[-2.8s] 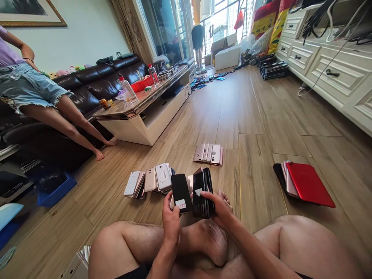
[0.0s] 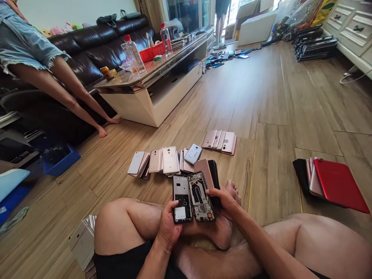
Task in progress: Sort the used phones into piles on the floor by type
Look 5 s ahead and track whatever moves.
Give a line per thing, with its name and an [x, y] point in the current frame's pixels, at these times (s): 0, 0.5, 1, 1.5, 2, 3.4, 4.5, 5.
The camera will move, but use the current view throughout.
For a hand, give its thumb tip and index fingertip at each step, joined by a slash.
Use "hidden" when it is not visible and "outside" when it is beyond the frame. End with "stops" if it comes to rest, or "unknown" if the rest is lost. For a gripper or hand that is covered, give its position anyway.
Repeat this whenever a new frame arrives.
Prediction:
left hand: [180, 200]/[182, 193] [178, 199]/[183, 192] [178, 199]/[183, 192] [180, 198]/[184, 194] [181, 198]/[185, 191] [181, 197]/[187, 192] [172, 194]/[186, 188] [169, 194]/[183, 187]
right hand: [208, 189]/[208, 187] [206, 190]/[206, 188] [212, 190]/[215, 186] [210, 188]/[215, 184] unknown

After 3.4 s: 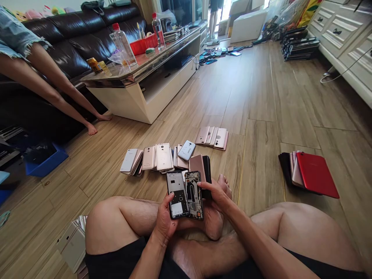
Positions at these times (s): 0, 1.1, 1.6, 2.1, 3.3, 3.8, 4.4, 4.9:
blue phone back housing: [177, 195] [173, 193] [173, 194] [176, 194] [183, 190] [177, 195] hidden hidden
phone screen assembly with white label: hidden hidden hidden hidden [193, 194] [185, 198] [178, 198] [180, 197]
left hand: [175, 193]/[181, 188] [166, 190]/[179, 184] [163, 190]/[177, 183] [169, 191]/[181, 187] [198, 200]/[185, 183] [187, 203]/[186, 187] [171, 190]/[185, 188] [184, 194]/[182, 186]

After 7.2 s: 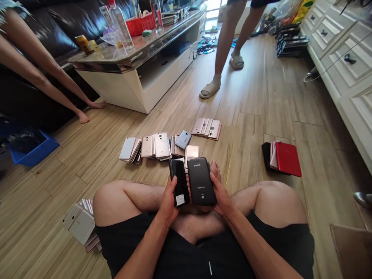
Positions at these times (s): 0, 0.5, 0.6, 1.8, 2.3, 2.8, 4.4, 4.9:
phone screen assembly with white label: [180, 182] [179, 184] [179, 185] [191, 182] [180, 170] [160, 171] hidden [207, 190]
handheld stack of dark and pink phones: [201, 181] [200, 184] [199, 183] [207, 183] [187, 173] [178, 170] hidden hidden
left hand: [179, 176]/[183, 173] [183, 179]/[182, 175] [185, 182]/[181, 173] [197, 186]/[187, 170] [182, 177]/[178, 163] [167, 167]/[165, 166] [184, 178]/[184, 177] [183, 177]/[179, 172]
right hand: [210, 172]/[199, 167] [208, 174]/[204, 167] [205, 175]/[201, 168] [208, 174]/[202, 172] [188, 170]/[192, 163] [186, 175]/[185, 163] unknown

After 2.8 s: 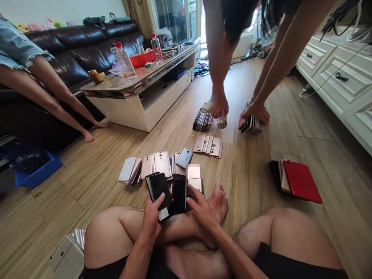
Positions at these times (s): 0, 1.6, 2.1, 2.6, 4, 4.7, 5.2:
blue phone back housing: hidden [180, 211] [182, 209] [178, 207] [180, 200] [182, 202] [198, 221]
phone screen assembly with white label: [159, 196] hidden [212, 222] [214, 219] [213, 184] [212, 192] [242, 242]
left hand: [167, 192]/[165, 189] [185, 208]/[184, 207] [183, 206]/[179, 199] [183, 204]/[179, 196] [183, 201]/[181, 193] [180, 204]/[182, 200] [197, 221]/[200, 219]

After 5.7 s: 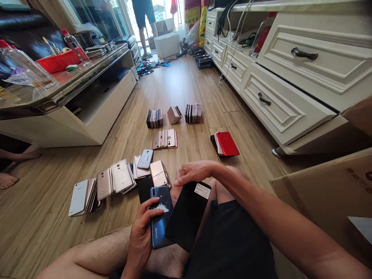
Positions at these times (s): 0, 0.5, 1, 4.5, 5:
blue phone back housing: [161, 216] [124, 216] [115, 221] hidden hidden
phone screen assembly with white label: [188, 215] [179, 185] [155, 195] hidden hidden
stack of red, pink and black tablets: [225, 144] [225, 144] [225, 144] [221, 144] [215, 146]
left hand: [158, 217]/[162, 213] [123, 217]/[121, 215] [115, 225]/[110, 221] [171, 176]/[174, 176] [170, 179]/[172, 178]
right hand: [172, 188]/[191, 182] [179, 176]/[188, 180] [160, 186]/[168, 193] [215, 140]/[220, 145] unknown

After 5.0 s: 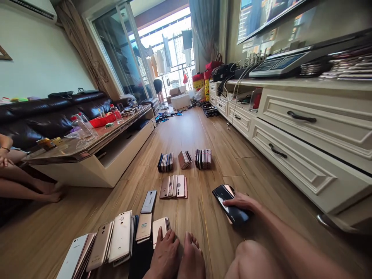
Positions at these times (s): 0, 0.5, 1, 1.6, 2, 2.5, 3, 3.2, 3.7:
stack of red, pink and black tablets: [231, 203] [224, 204] [207, 207] [220, 207] [237, 208] [225, 211] [231, 213] [231, 210] [237, 216]
left hand: [176, 247]/[180, 245] [173, 247]/[177, 246] [172, 248]/[177, 241] [211, 213]/[212, 197] [232, 209]/[229, 202] [216, 200]/[215, 192] unknown

